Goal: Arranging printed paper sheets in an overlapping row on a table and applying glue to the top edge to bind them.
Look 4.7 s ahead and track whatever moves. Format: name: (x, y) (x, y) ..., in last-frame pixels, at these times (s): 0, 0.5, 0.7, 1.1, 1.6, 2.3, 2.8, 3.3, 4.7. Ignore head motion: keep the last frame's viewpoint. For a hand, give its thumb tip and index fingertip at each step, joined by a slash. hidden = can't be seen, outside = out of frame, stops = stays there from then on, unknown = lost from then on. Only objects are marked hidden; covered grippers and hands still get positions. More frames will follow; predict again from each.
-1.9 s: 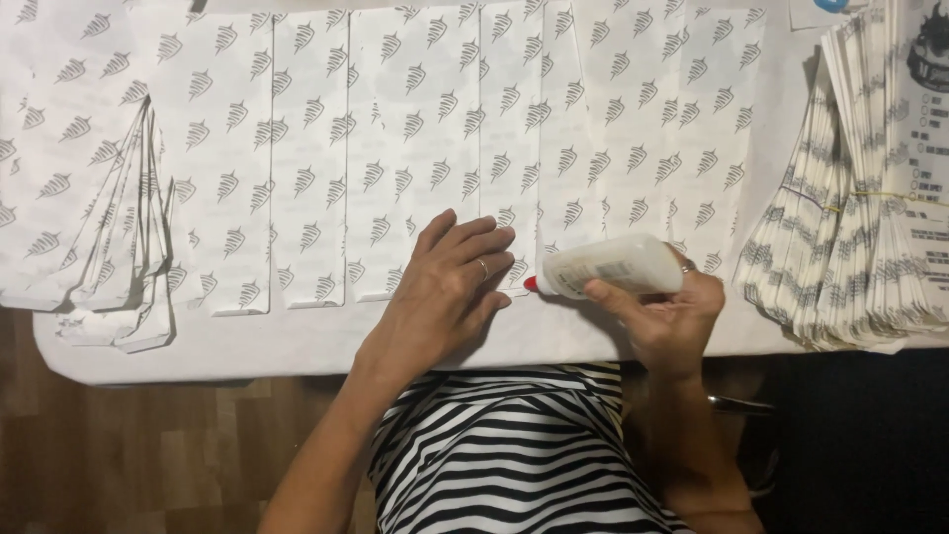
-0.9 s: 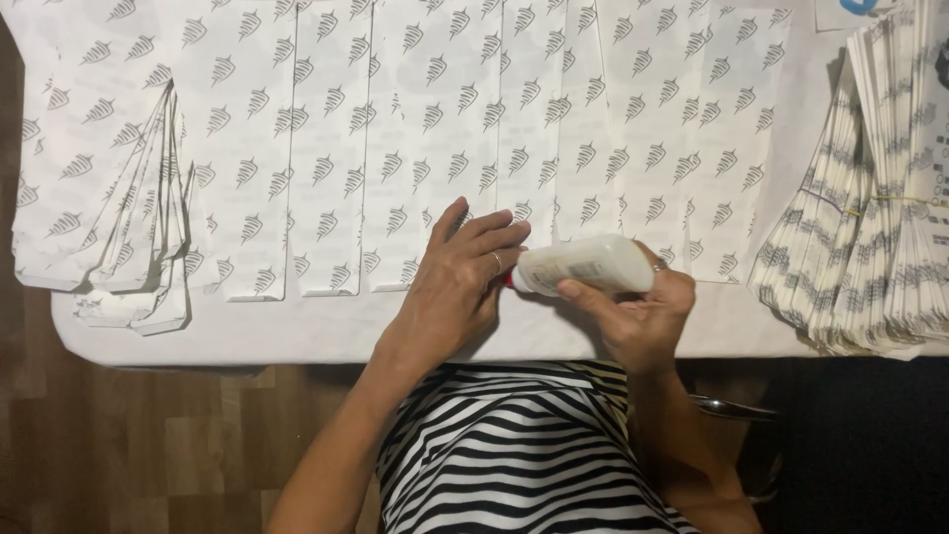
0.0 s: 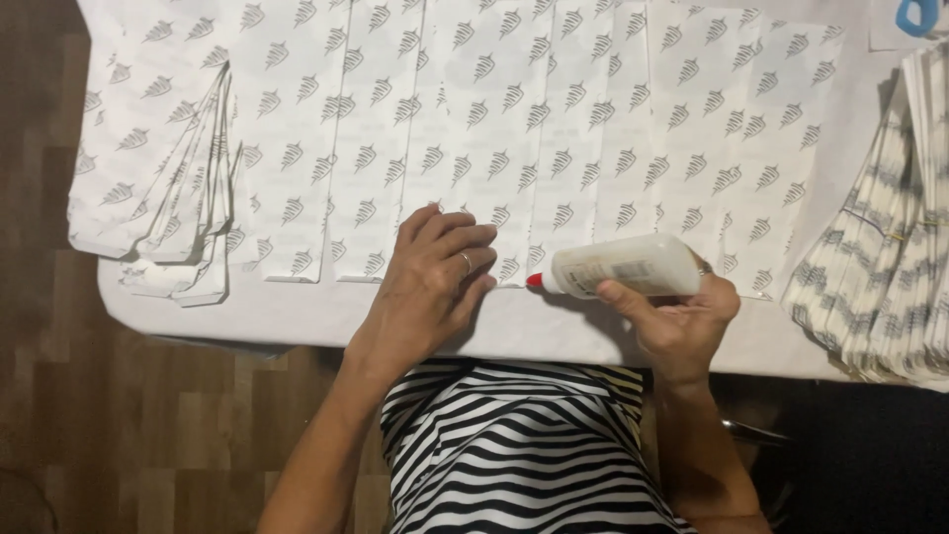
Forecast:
white glue bottle with red tip: (623, 268) (555, 265) (601, 264) (564, 265) (566, 270) (603, 256) (532, 244) (491, 246) (522, 237)
left hand: (494, 275)/(493, 259) (490, 303)/(491, 256) (490, 304)/(489, 256) (493, 300)/(490, 255) (487, 273)/(493, 256) (457, 248)/(460, 242) (429, 251)/(426, 251) (429, 291)/(423, 246) (361, 241)/(363, 237)
right hand: (598, 287)/(621, 266) (546, 288)/(566, 262) (579, 286)/(594, 261) (556, 287)/(571, 260) (552, 289)/(568, 266) (584, 271)/(604, 246) (515, 269)/(533, 240) (480, 270)/(497, 242) (501, 258)/(518, 238)

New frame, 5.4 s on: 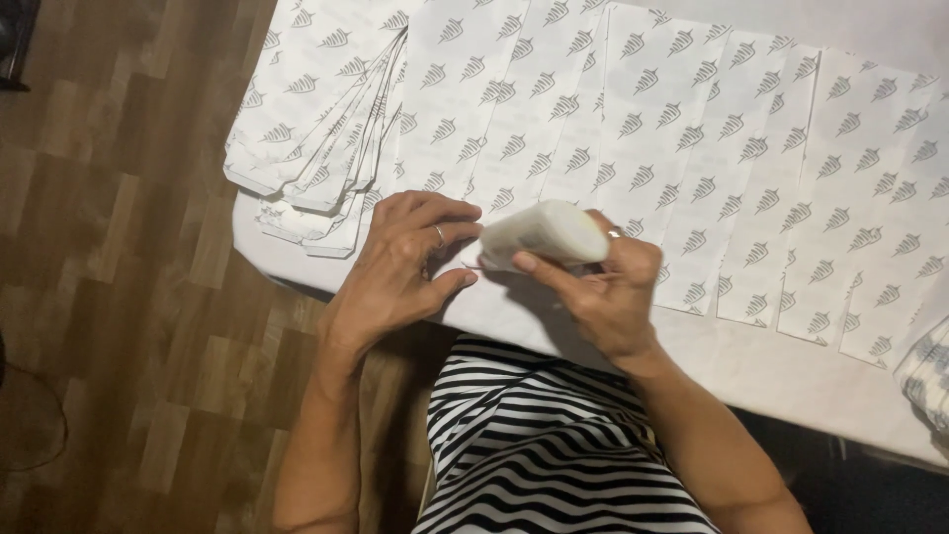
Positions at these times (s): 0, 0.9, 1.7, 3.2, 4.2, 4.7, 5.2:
white glue bottle with red tip: (543, 237) (606, 244) (448, 202) (438, 206) outside outside outside
left hand: (478, 276)/(480, 234) (465, 234)/(481, 233) (406, 264)/(409, 215) (383, 219)/(406, 219) (592, 206)/(604, 201) (763, 282)/(735, 282) (876, 338)/(885, 316)
right hand: (530, 262)/(550, 237) (577, 265)/(600, 242) (432, 226)/(454, 197) (419, 235)/(445, 206) outside outside outside

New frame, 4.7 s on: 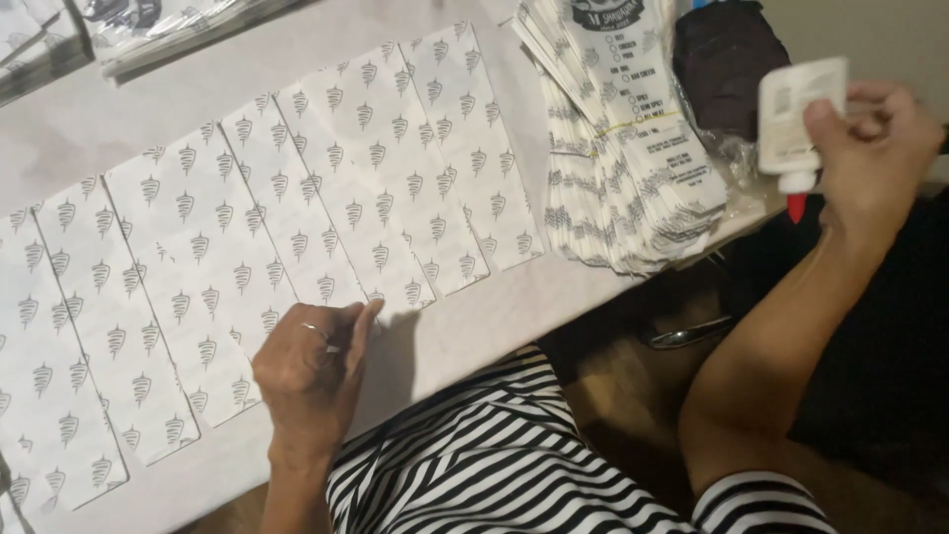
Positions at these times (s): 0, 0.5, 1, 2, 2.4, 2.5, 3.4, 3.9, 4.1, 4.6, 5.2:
white glue bottle with red tip: (799, 126) (740, 139) stops
printed paper bag: (477, 148) (477, 148) (482, 132) (482, 130) (480, 129) (479, 128) (483, 126) (482, 129) (482, 133) (473, 137) (473, 137)
left hand: (377, 300)/(349, 322) (503, 267)/(482, 254) (508, 252)/(508, 254) (511, 247)/(505, 252) (508, 248)/(506, 251) (507, 250)/(506, 251) (515, 242)/(505, 238) (511, 246)/(505, 236) (515, 254)/(509, 245) (453, 282)/(447, 279) (454, 273)/(447, 278)
right hand: (825, 102)/(851, 91) (720, 157)/(733, 147) (534, 245)/(536, 230) (532, 235)/(545, 237) (532, 233)/(545, 238) (532, 235)/(545, 237) (541, 228)/(543, 222) (534, 226)/(540, 219) (539, 218)/(532, 220) (478, 266)/(474, 261) (479, 257)/(487, 260)

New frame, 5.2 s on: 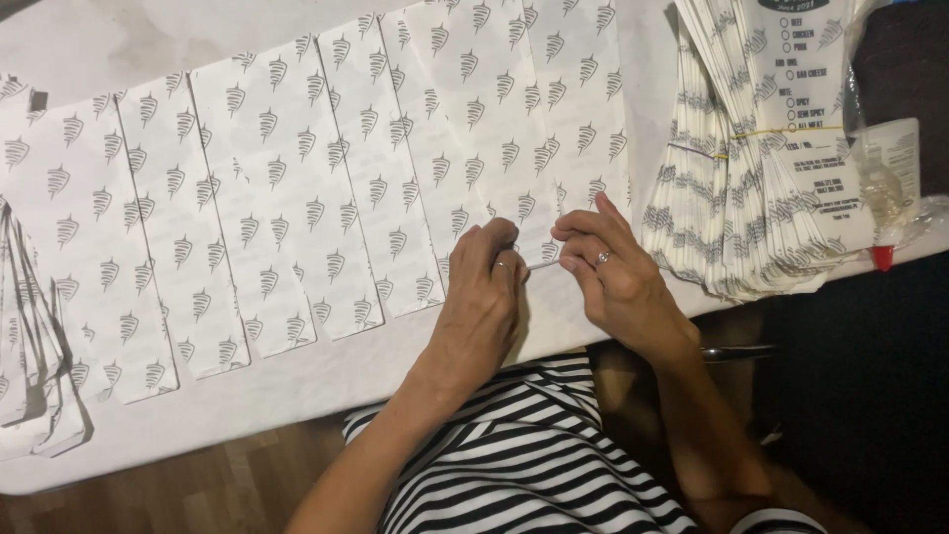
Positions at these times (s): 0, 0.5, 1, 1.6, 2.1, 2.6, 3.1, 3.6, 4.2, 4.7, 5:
left hand: (524, 263)/(515, 267) (519, 264)/(515, 264) (542, 261)/(526, 253) (455, 300)/(453, 285) (457, 292)/(451, 288) (456, 278)/(449, 287) (445, 278)/(441, 282) (454, 273)/(448, 271) (403, 317)/(407, 304) (384, 319)/(380, 316) (391, 313)/(382, 314)
right hand: (557, 253)/(564, 257) (539, 249)/(547, 228) (563, 244)/(556, 229) (492, 287)/(485, 272) (486, 283)/(484, 275) (484, 267)/(493, 274) (481, 265)/(486, 257) (484, 265)/(479, 258) (464, 278)/(458, 274) (419, 312)/(417, 304) (420, 302)/(427, 302)

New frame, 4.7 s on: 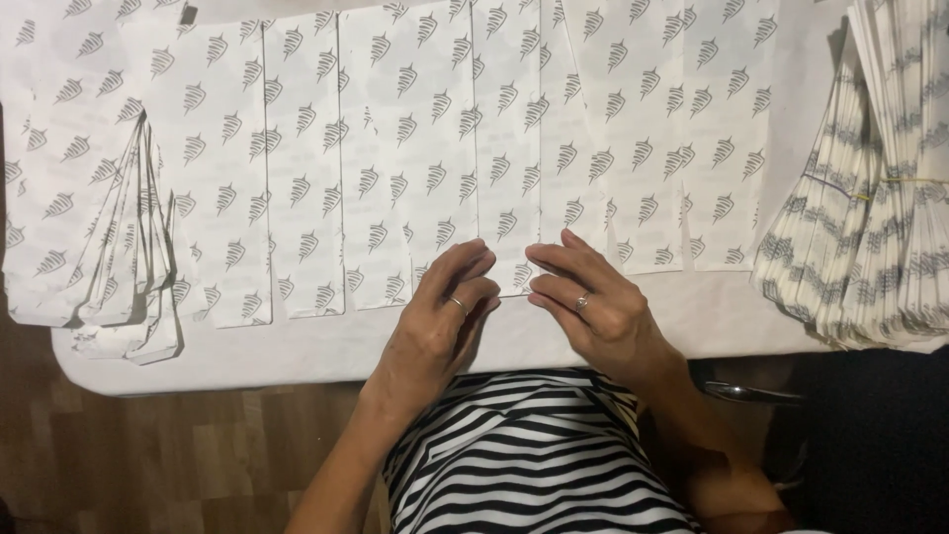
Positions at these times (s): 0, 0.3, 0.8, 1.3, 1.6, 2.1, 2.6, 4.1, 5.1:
left hand: (495, 295)/(492, 291) (499, 291)/(489, 289) (492, 277)/(479, 275) (513, 273)/(480, 265) (483, 303)/(474, 280) (421, 306)/(417, 290) (430, 304)/(424, 300) (409, 297)/(412, 283) (354, 298)/(349, 300)
right hand: (528, 295)/(527, 286) (528, 285)/(534, 286) (509, 275)/(524, 261) (525, 274)/(528, 262) (525, 276)/(527, 263) (456, 300)/(455, 289) (458, 299)/(464, 294) (462, 281)/(452, 270) (385, 297)/(392, 300)

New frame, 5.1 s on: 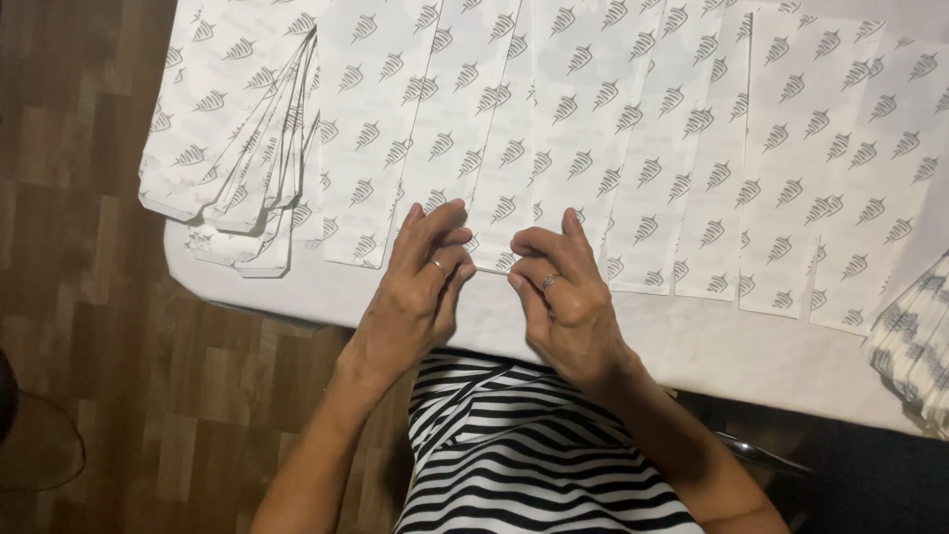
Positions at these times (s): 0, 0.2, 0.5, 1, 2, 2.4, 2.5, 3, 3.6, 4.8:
left hand: (479, 265)/(468, 266) (478, 257)/(461, 264) (472, 257)/(455, 261) (480, 256)/(456, 238) (404, 270)/(398, 270) (408, 252)/(397, 261) (410, 252)/(394, 259) (394, 244)/(385, 235) (313, 276)/(303, 262) (330, 247)/(316, 258)
right hand: (507, 272)/(512, 276) (509, 264)/(517, 275) (491, 261)/(503, 250) (505, 265)/(507, 253) (437, 275)/(442, 270) (434, 263)/(442, 269) (435, 260)/(444, 265) (437, 257)/(442, 249) (393, 270)/(395, 254) (362, 255)/(373, 261)

